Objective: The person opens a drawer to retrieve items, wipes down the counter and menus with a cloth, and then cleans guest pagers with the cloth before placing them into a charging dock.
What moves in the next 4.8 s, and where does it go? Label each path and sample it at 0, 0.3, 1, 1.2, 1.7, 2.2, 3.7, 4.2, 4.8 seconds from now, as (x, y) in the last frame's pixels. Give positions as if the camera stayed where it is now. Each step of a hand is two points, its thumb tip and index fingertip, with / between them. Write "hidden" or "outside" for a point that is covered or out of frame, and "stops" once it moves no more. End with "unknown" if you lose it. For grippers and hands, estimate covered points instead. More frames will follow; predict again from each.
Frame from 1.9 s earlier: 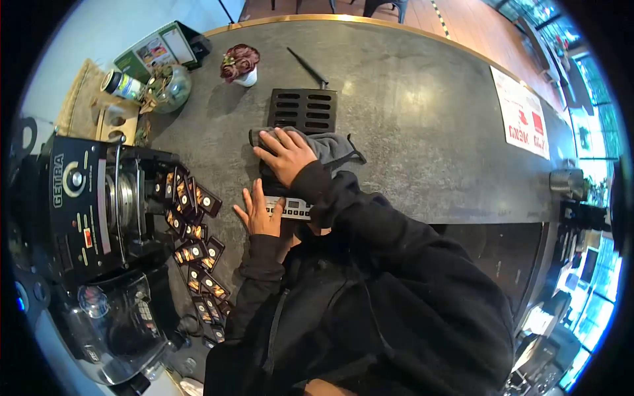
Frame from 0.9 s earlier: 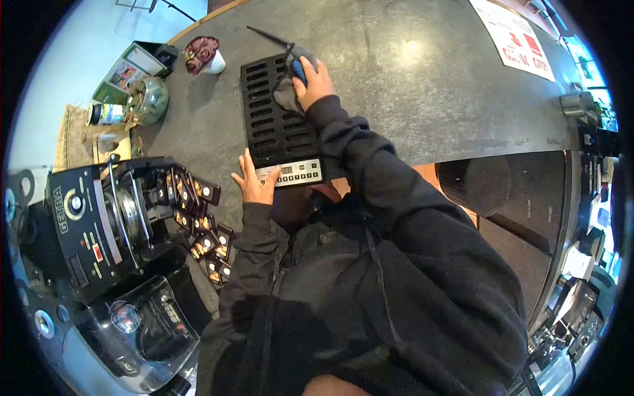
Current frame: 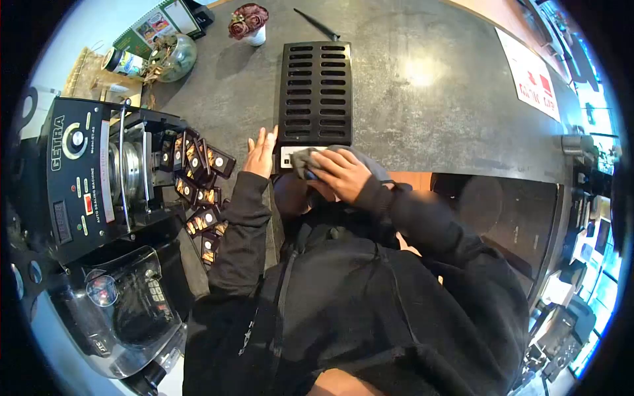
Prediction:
gray and blue cloth: (322, 163) (307, 159) (369, 135) (365, 132) (353, 143) (353, 143) (367, 129) (243, 160) (246, 137)
black numbered guest pager: (220, 162) (220, 162) (220, 162) (220, 162) (220, 162) (218, 160) (247, 159) (272, 167) (273, 158)
left hand: (268, 136)/(275, 126) (270, 135)/(275, 126) (268, 175)/(264, 173) (255, 190)/(251, 193) (234, 221)/(233, 223) (239, 228)/(233, 224) (254, 171)/(239, 167) (241, 169)/(256, 147) (255, 173)/(273, 155)
right hand: (321, 182)/(312, 167) (308, 179)/(293, 165) (379, 128)/(372, 111) (367, 122)/(369, 108) (283, 167)/(281, 159) (224, 177)/(221, 153) (368, 142)/(370, 118) (274, 158)/(254, 138) (264, 152)/(259, 120)

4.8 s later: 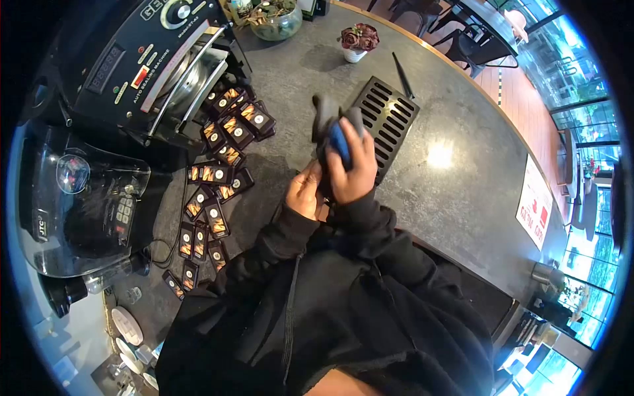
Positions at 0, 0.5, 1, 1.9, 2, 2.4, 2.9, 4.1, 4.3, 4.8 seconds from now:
gray and blue cloth: (335, 131) (354, 165) (412, 179) stops
black slotted pager charging dock: (376, 129) (376, 129) (376, 129) (376, 129) (376, 129) (376, 129) (376, 129) (367, 136) (365, 136) (351, 107)
black numbered guest pager: (323, 159) (333, 152) (361, 146) (418, 98) (415, 97) (418, 100) (412, 101) (410, 96) stops
black numbered guest pager: (236, 131) (236, 131) (236, 131) (236, 131) (236, 131) (236, 131) (236, 131) (272, 155) (276, 154) (274, 170)
left hand: (314, 162)/(333, 157) (314, 149)/(333, 151) (341, 140)/(353, 141) (403, 97)/(411, 82) (399, 98)/(406, 83) (402, 102)/(415, 80) (394, 105)/(404, 82) (260, 164)/(268, 140) (260, 166)/(266, 142) (270, 189)/(254, 163)
right hand: (332, 151)/(347, 125) (339, 181)/(352, 161) (410, 181)/(424, 168) (417, 116)/(434, 96) (412, 115)/(428, 95) (416, 118)/(431, 92) (416, 118)/(425, 91) (352, 197)/(383, 146) (348, 195)/(378, 143) (324, 156)/(344, 127)

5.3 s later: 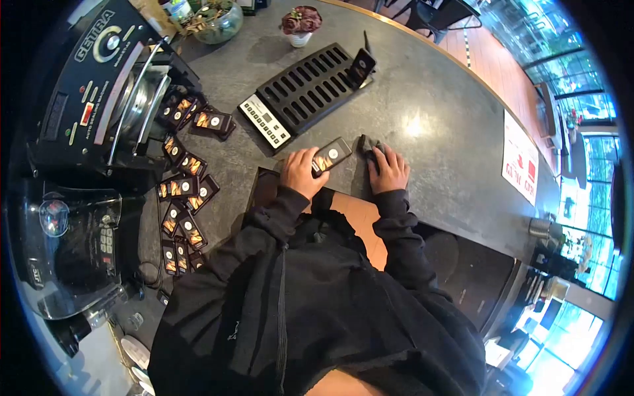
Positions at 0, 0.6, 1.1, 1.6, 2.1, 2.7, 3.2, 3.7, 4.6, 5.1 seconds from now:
gray and blue cloth: (371, 158) (325, 153) (324, 157) (359, 149) (328, 141) (316, 156) (352, 147) (357, 152) stops
black slotted pager charging dock: (302, 95) (302, 95) (302, 95) (302, 95) (302, 95) (302, 95) (302, 95) (306, 92) (308, 111) (307, 113)
black numbered guest pager: (331, 155) (324, 154) (332, 149) (330, 144) (337, 121) (320, 130) (315, 127) (359, 82) (335, 51) (334, 53)
left hand: (324, 172)/(316, 148) (322, 172)/(307, 152) (322, 171)/(310, 148) (332, 163)/(321, 136) (310, 144)/(328, 135) (297, 154)/(313, 143) (312, 149)/(310, 129) (276, 114)/(254, 82) (294, 151)/(263, 115) (285, 148)/(263, 123)
right hand: (371, 163)/(377, 147) (324, 161)/(323, 148) (327, 172)/(326, 158) (364, 140)/(369, 129) (326, 165)/(326, 145) (324, 179)/(317, 164) (342, 139)/(348, 122) (375, 87)/(384, 70) (343, 44)/(341, 34) (341, 50)/(343, 40)

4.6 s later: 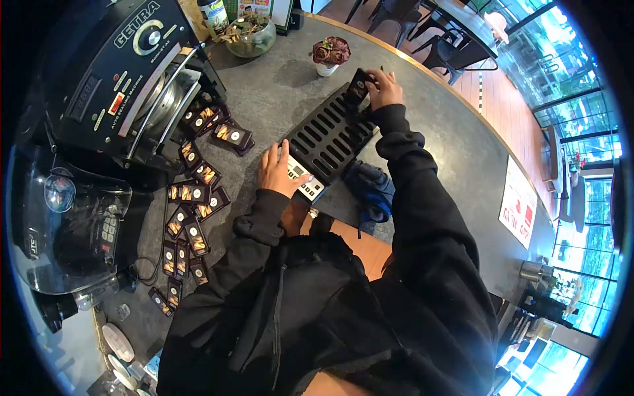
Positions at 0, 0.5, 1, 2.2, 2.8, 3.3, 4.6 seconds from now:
gray and blue cloth: (369, 190) (369, 190) (369, 190) (369, 190) (369, 190) (365, 182) (316, 156)
black numbered guest pager: (234, 135) (234, 135) (234, 135) (265, 112) (305, 192) (300, 167) (311, 177)
left hand: (307, 177)/(283, 139) (300, 174)/(282, 147) (216, 113)/(206, 104) (234, 154)/(227, 142) (286, 179)/(306, 184) (281, 163)/(302, 156) (313, 178)/(315, 162)
right hand: (368, 82)/(367, 72) (365, 86)/(368, 78) (302, 142)/(304, 125) (273, 122)/(275, 103) (329, 201)/(316, 176) (364, 184)/(371, 165) (321, 173)/(324, 148)

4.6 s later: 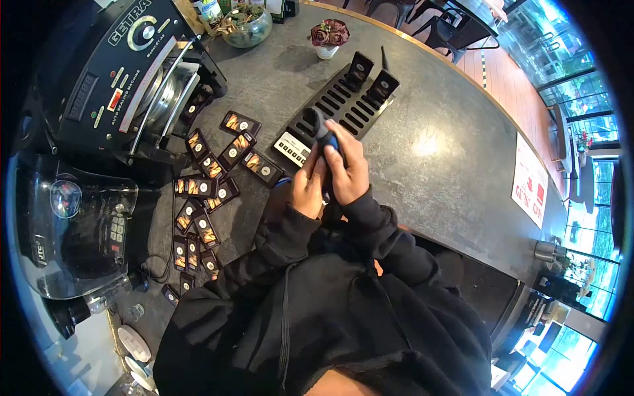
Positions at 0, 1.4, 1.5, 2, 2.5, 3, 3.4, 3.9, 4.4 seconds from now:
gray and blue cloth: (322, 134) (367, 164) (362, 176) stops
black numbered guest pager: (319, 158) (319, 118) (332, 107) (353, 76) stops
black numbered guest pager: (221, 194) (221, 194) (221, 194) (221, 194) (221, 194) (221, 194) (221, 194) (221, 196) (241, 196)
left hand: (321, 158)/(322, 143) (336, 122)/(311, 99) (345, 114)/(324, 88) (355, 85)/(353, 55) (349, 85)/(356, 55) (345, 85)/(354, 54) (310, 126)/(306, 117) (233, 214)/(229, 213) (221, 211)/(217, 208)
right hand: (328, 151)/(330, 126) (365, 169)/(369, 148) (361, 147)/(368, 123) (360, 86)/(369, 69) (362, 86)/(368, 64) (362, 92)/(362, 62) (329, 104)/(337, 74) (235, 205)/(225, 188) (252, 205)/(243, 178)

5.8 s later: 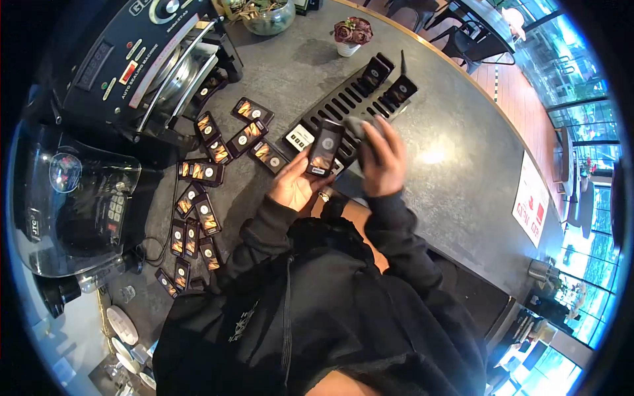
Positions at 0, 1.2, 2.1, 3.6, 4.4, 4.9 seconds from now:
gray and blue cloth: (365, 139) (342, 124) (331, 172) hidden (377, 177) (377, 177)
black numbered guest pager: (325, 148) (318, 137) (299, 140) (374, 83) (365, 81) (355, 82)
left hand: (302, 159)/(317, 143) (309, 154)/(308, 133) (282, 143)/(303, 131) (366, 93)/(378, 64) (346, 97)/(350, 63) (226, 206)/(211, 199)
right hand: (370, 145)/(367, 126) (331, 138)/(337, 120) (335, 188)/(324, 172) (381, 83)/(383, 70) (379, 94)/(380, 69) (256, 189)/(252, 181)

